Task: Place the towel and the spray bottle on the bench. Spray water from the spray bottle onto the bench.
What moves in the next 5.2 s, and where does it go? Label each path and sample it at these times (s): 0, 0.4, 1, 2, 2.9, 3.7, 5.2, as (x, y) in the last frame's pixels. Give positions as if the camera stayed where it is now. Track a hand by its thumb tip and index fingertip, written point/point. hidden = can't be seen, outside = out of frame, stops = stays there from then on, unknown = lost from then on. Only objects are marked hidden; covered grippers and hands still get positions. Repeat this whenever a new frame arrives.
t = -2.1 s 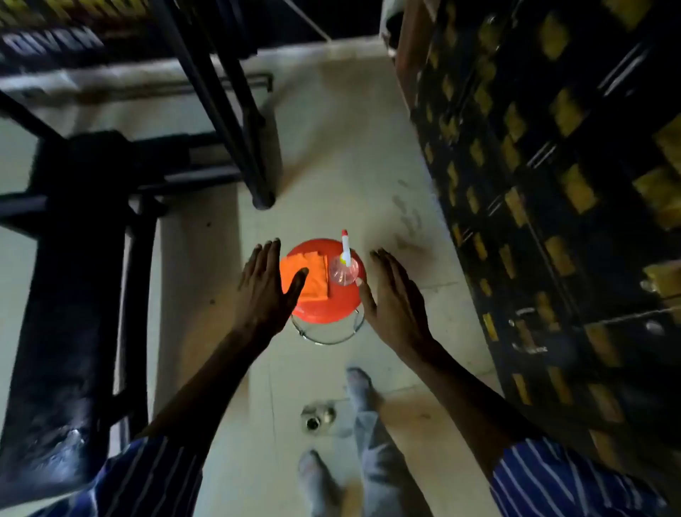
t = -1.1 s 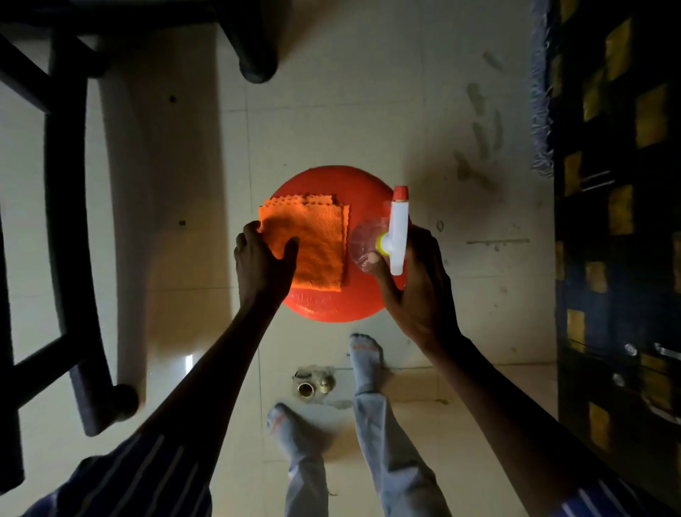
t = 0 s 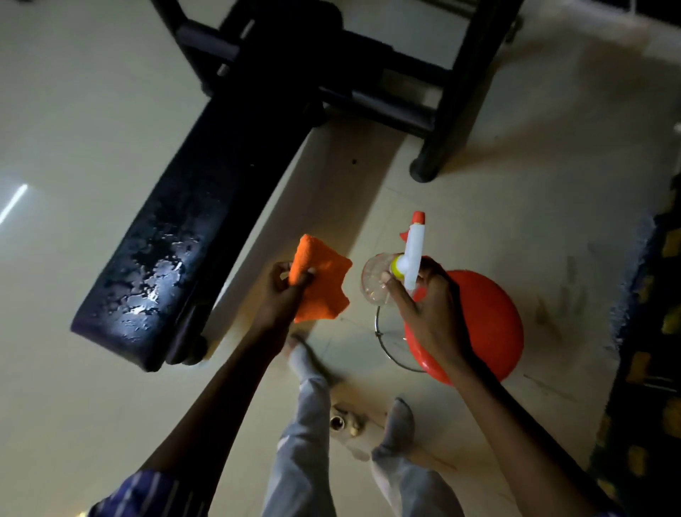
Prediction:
orange towel: (320, 278) (192, 230) (196, 175) (229, 131) stops
clear spray bottle with white and red trigger: (394, 271) (243, 196) (218, 124) (221, 127) (248, 175) (206, 233) (249, 247)
left hand: (316, 270)/(305, 270) (171, 214)/(166, 220) (175, 153)/(170, 161) (241, 138)/(207, 135) (204, 225)/(173, 219) (175, 284)/(140, 283) (185, 274)/(154, 274)
right hand: (387, 278)/(398, 266) (223, 198)/(240, 184) (205, 121)/(210, 112) (206, 116)/(208, 111) (191, 159)/(193, 153) (137, 231)/(149, 231) (180, 246)/(219, 250)

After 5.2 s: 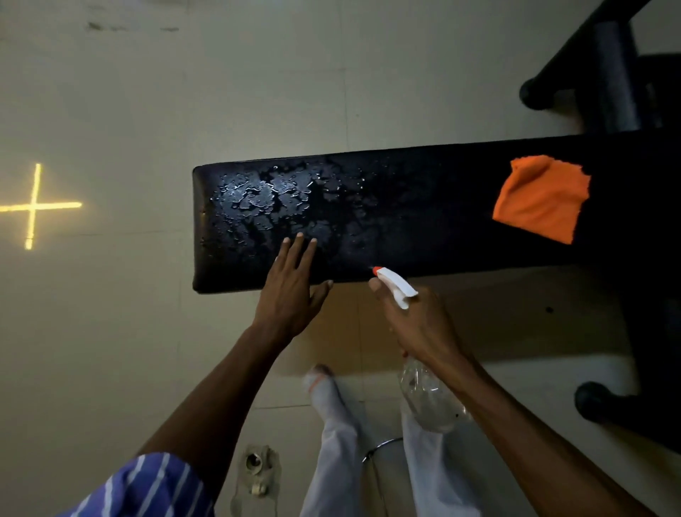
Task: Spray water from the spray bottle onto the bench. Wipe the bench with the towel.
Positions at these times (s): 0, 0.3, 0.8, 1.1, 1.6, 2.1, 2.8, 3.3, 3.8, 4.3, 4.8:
orange towel: (544, 197) (544, 197) (544, 197) (544, 197) (550, 176) (491, 190) (471, 237) (492, 170) (471, 183) (464, 171) (436, 182)
clear spray bottle with white and red trigger: (425, 365) (474, 362) (553, 360) (618, 318) (611, 211) (558, 200) (578, 207) stops
left hand: (330, 278)/(309, 236) (389, 267)/(373, 222) (489, 232)/(471, 199) (539, 190)/(504, 193) (547, 162)/(532, 169) (495, 174)/(488, 172) (451, 213)/(439, 221) (425, 218)/(416, 216) (412, 199)/(397, 173) (403, 203)/(387, 172) (375, 205)/(359, 171)
right hand: (372, 276)/(389, 311) (460, 269)/(456, 288) (571, 261)/(548, 279) outside/(658, 216) outside (584, 167)/(613, 152) (514, 232)/(514, 220) (467, 202)/(469, 186) (447, 191)/(452, 154) (438, 165)/(450, 138) (410, 184)/(421, 152)

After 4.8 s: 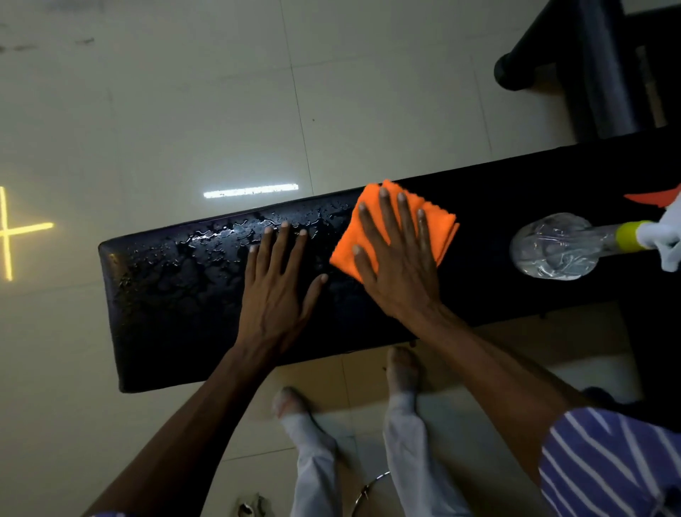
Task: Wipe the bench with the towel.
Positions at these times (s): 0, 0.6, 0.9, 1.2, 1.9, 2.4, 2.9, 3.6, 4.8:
orange towel: (394, 232) (382, 231) (348, 228) (358, 213) (290, 246) (266, 241) (256, 255) (215, 235) (166, 294)
left hand: (319, 274)/(297, 231) (293, 284)/(270, 243) (279, 293)/(256, 251) (254, 296)/(229, 253) (217, 307)/(194, 265) (193, 307)/(165, 270) (172, 316)/(151, 280) (168, 330)/(137, 294) (182, 293)/(156, 259)
right hand: (360, 243)/(369, 200) (351, 243)/(348, 200) (313, 237)/(318, 198) (322, 209)/(334, 173) (251, 267)/(247, 225) (231, 262)/(225, 221) (220, 276)/(210, 236) (164, 239)/(162, 201) (223, 252)/(214, 221)

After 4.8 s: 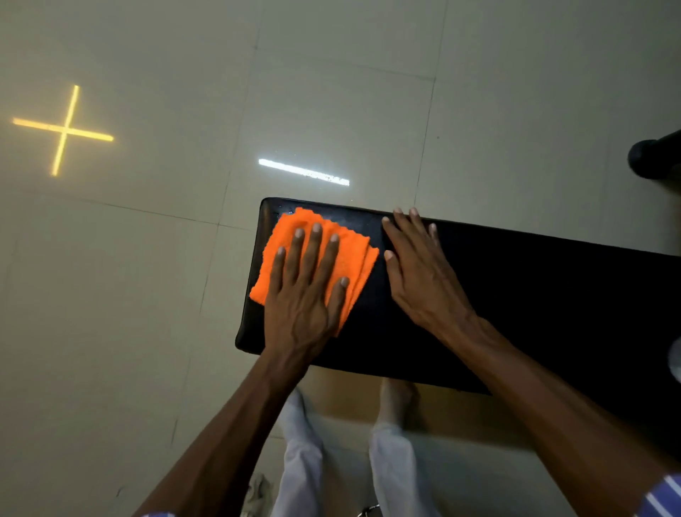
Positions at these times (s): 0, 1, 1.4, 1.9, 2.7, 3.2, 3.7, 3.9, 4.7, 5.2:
orange towel: (313, 270) (292, 285) (290, 307) (315, 333) (323, 322) (376, 329) (444, 340) (452, 339) (490, 352) (505, 357)
left hand: (338, 277)/(327, 236) (308, 281)/(281, 248) (303, 305)/(269, 282) (333, 332)/(292, 317) (339, 315)/(306, 289) (404, 327)/(380, 293) (474, 350)/(464, 311) (475, 339)/(460, 298) (455, 344)/(437, 299) (438, 339)/(434, 295)
right hand: (392, 252)/(390, 218) (364, 257)/(366, 214) (359, 269)/(357, 223) (366, 270)/(358, 225) (467, 304)/(473, 261) (507, 314)/(517, 270) (547, 325)/(556, 283) (571, 341)/(581, 300) (563, 349)/(578, 307) (476, 355)/(495, 315)

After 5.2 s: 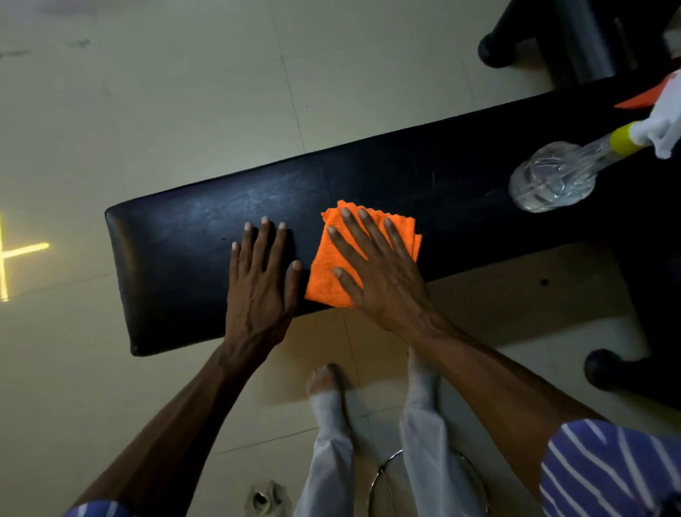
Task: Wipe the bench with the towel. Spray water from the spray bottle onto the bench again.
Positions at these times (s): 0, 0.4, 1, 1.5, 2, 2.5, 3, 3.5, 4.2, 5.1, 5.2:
orange towel: (363, 254) (411, 249) (445, 234) (449, 185) (451, 176) (427, 237) (450, 235) (430, 231) (419, 234) stops
clear spray bottle with white and red trigger: (578, 164) (578, 164) (578, 164) (578, 164) (578, 164) (578, 164) (578, 164) (578, 164) (609, 227) outside outside
left hand: (291, 263)/(276, 227) (342, 250)/(334, 211) (374, 237)/(366, 199) (398, 212)/(384, 176) (376, 212)/(363, 175) (371, 228)/(358, 189) (436, 238)/(425, 202) (499, 219)/(491, 190) (520, 217)/(507, 175) (623, 204)/(621, 143) (644, 201)/(646, 140)
right hand: (337, 264)/(337, 221) (384, 256)/(395, 216) (439, 230)/(445, 191) (434, 180)/(441, 139) (445, 170)/(455, 134) (412, 245)/(420, 205) (492, 242)/(490, 221) (577, 171)/(629, 128) (638, 105)/(606, 151) outside outside

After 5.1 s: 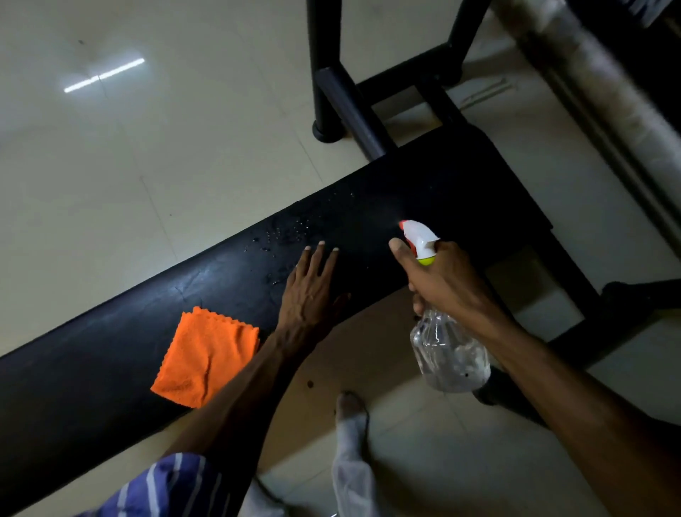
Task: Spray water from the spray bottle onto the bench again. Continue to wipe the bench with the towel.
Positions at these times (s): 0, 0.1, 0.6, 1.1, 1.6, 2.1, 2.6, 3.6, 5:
orange towel: (205, 356) (205, 356) (205, 356) (205, 356) (205, 356) (205, 356) (205, 356) (205, 356) (266, 265)
clear spray bottle with white and red trigger: (443, 323) (462, 316) (550, 329) (507, 360) (421, 390) (372, 396) (209, 343) (93, 341) (93, 341)
left hand: (348, 293)/(332, 246) (362, 287)/(350, 238) (398, 283)/(398, 240) (369, 295)/(364, 253) (304, 323)/(294, 283) (267, 328)/(253, 291) (151, 369)/(123, 339) (130, 414)/(117, 389) (224, 311)/(216, 300)
right hand: (393, 238)/(400, 244) (420, 230)/(424, 243) (553, 234)/(536, 253) (489, 267)/(487, 254) (372, 312)/(378, 326) (309, 330)/(323, 330) (156, 323)/(183, 322) (199, 340)/(216, 303) (263, 263)/(267, 248)

